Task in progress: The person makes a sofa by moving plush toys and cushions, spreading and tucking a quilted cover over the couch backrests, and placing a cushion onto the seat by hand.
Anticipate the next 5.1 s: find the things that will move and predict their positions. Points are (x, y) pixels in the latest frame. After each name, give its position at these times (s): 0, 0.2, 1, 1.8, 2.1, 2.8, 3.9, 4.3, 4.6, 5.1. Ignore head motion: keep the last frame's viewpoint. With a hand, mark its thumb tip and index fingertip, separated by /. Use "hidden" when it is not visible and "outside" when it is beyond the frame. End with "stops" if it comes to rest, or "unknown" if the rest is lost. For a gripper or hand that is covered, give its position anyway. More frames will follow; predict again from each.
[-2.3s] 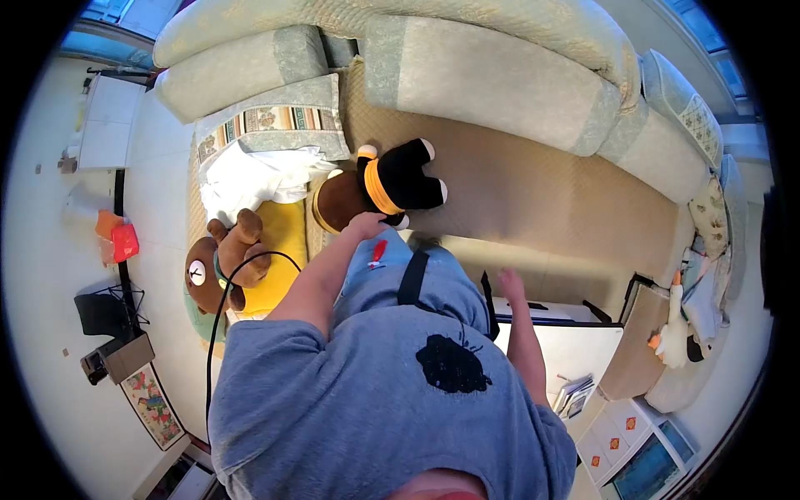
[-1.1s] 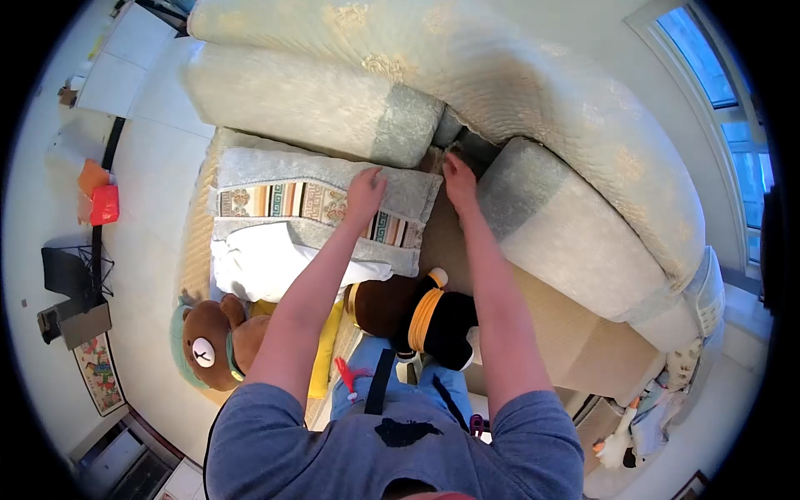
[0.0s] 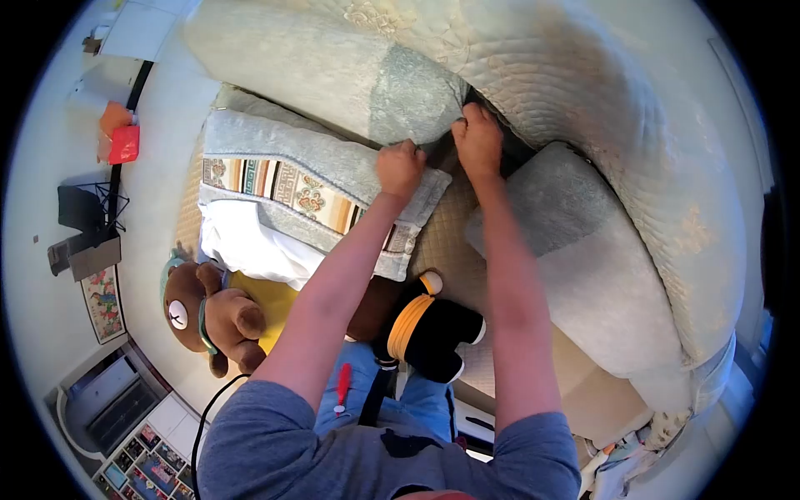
light grey back cushion with darker end band: (331, 71) (347, 85) (340, 78) (325, 64) stops
left hand: (421, 152)/(412, 156) (433, 162)/(426, 166) (440, 167)/(436, 167) (418, 105)/(422, 111) (387, 193)/(386, 199) (420, 366)/(420, 368) (396, 357)/(409, 328) (376, 334)/(375, 289) (370, 321)/(372, 302) (398, 344)/(403, 323)
right hand: (461, 122)/(469, 119) (478, 134)/(485, 131) (534, 108)/(521, 110) (477, 280)/(473, 278) (525, 343)/(518, 334) (539, 371)/(535, 368) (433, 416)/(431, 412) (426, 421)/(424, 416) (426, 421)/(423, 417) (444, 421)/(444, 416)

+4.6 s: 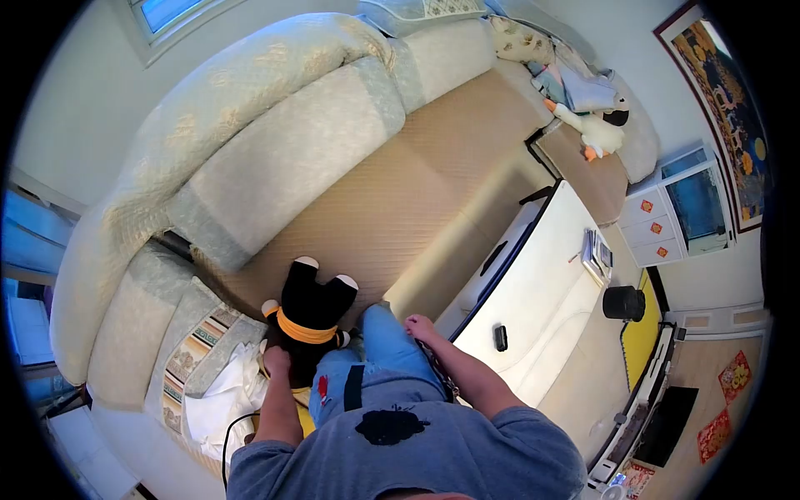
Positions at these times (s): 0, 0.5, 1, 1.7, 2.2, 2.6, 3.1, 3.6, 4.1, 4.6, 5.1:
brown plush bear in black outfit with orange band: (306, 322) (306, 320) (309, 319) (286, 276) stops
left hand: (290, 355)/(277, 349) (305, 336)/(285, 328) (301, 327)/(293, 328) (276, 279)/(266, 282) (350, 263)/(343, 264) (454, 190)/(447, 191) (433, 154)/(424, 155) (503, 120)/(496, 121) (526, 111)/(519, 114) (513, 87)/(507, 89) (555, 83)/(551, 86)
right hand: (405, 321)/(404, 324) (402, 303)/(403, 303) (415, 318)/(416, 317) (443, 308)/(444, 307) (512, 264)/(508, 267) (539, 218)/(535, 220) (565, 210)/(562, 211) (573, 206)/(571, 209) (587, 143)/(585, 145) (594, 123)/(594, 127) (604, 96)/(609, 97)

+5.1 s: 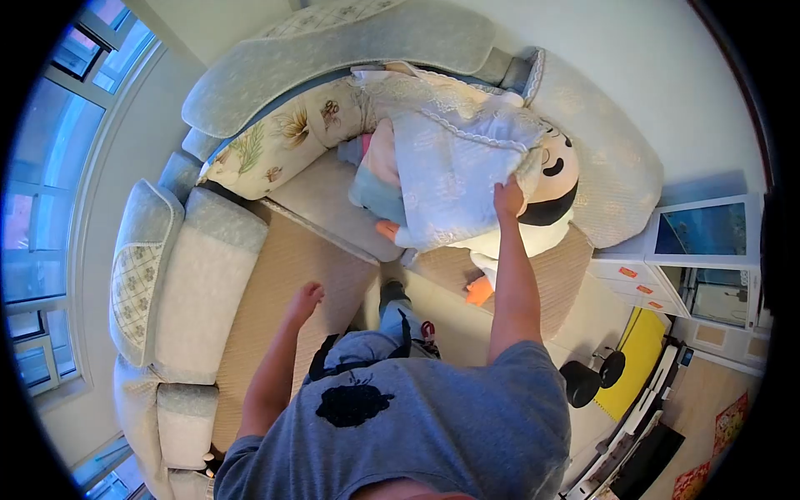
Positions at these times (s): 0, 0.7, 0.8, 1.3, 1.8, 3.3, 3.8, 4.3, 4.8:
cream quilted sofa cover with lace trim: (456, 162) (380, 206) (377, 206) (334, 263) (158, 274) (336, 267) (208, 283) (249, 285) (257, 305)
left hand: (321, 289)/(321, 289) (329, 258)/(333, 253) (328, 276)/(331, 267) (278, 295)/(282, 289) (85, 364)/(79, 350) (282, 311)/(285, 312) (95, 247)/(101, 225) (259, 271)/(266, 260) (286, 329)/(277, 316)
right hand: (494, 185)/(511, 174) (355, 290)/(356, 280) (364, 262)/(376, 251) (363, 215)/(368, 214) (236, 115)/(254, 48) (459, 238)/(445, 206) (273, 282)/(280, 262) (277, 307)/(274, 295) (284, 253)/(277, 247)

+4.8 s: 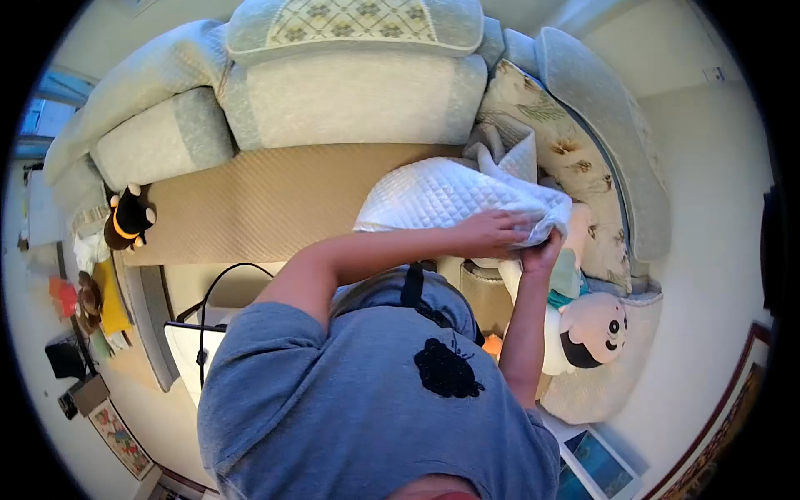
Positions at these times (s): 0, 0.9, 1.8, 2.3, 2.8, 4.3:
cream quilted sofa cover with lace trim: (469, 197) (604, 164) (512, 209) (484, 67) outside (372, 48)
left hand: (501, 254)/(515, 243) (463, 156)/(464, 156) (359, 182)/(365, 171) unknown
right hand: (558, 225)/(547, 208) (749, 195)/(753, 180) (693, 259)/(681, 238) unknown

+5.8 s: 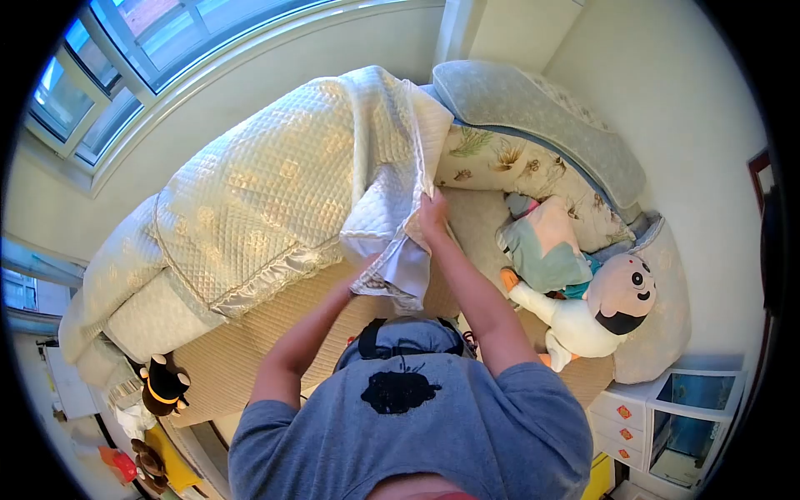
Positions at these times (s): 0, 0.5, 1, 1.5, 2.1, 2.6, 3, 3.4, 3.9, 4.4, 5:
cream quilted sofa cover with lace trim: (300, 187) (287, 190) (287, 175) (298, 198) (318, 174) (422, 130) (395, 155) (401, 154) (407, 143) (387, 157) (372, 159)
left hand: (392, 258)/(399, 252) (373, 157)/(381, 166) (246, 154)/(249, 144) (264, 235)/(279, 225) (275, 145)/(289, 141) (526, 12)/(524, 16) (521, 109)/(514, 96) (493, 126)/(491, 111) (506, 96)/(497, 78) (502, 115)/(499, 86) (500, 114)/(495, 85)
right hand: (419, 197)/(422, 191) (381, 258)/(371, 240) (396, 233)/(375, 216) (398, 290)/(377, 283) (483, 233)/(475, 217) (563, 167)/(561, 162) (539, 189)/(535, 188) (531, 127)/(539, 114) (538, 95)/(536, 86) (488, 64)/(483, 60) (477, 62)/(477, 69)

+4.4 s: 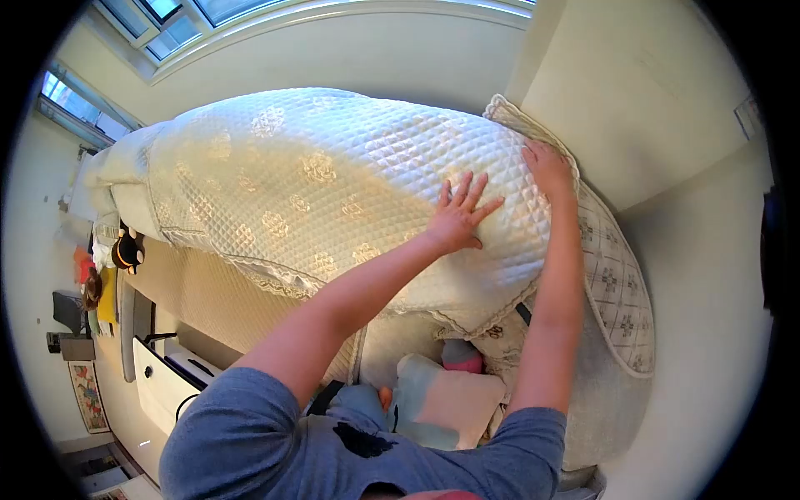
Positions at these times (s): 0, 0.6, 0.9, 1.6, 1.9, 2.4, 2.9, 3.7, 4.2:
cream quilted sofa cover with lace trim: (344, 200) (330, 193) (329, 198) (318, 209) (312, 206) (334, 207) (333, 213) (278, 195) (278, 195)
left hand: (477, 247)/(502, 199) (473, 243)/(497, 194) (472, 244)/(495, 196) (471, 255)/(486, 211) (393, 309)/(401, 281) (301, 328)/(300, 315) (302, 342)/(303, 331) (208, 281)/(212, 276) (172, 305)/(173, 302)
right hand: (527, 152)/(531, 140) (526, 139)/(529, 151) (530, 140)/(534, 151) (534, 252)/(570, 242) (530, 247)/(565, 233) (573, 190)/(589, 175) (571, 202)/(592, 197) (352, 282)/(358, 266) (219, 332)/(222, 323)

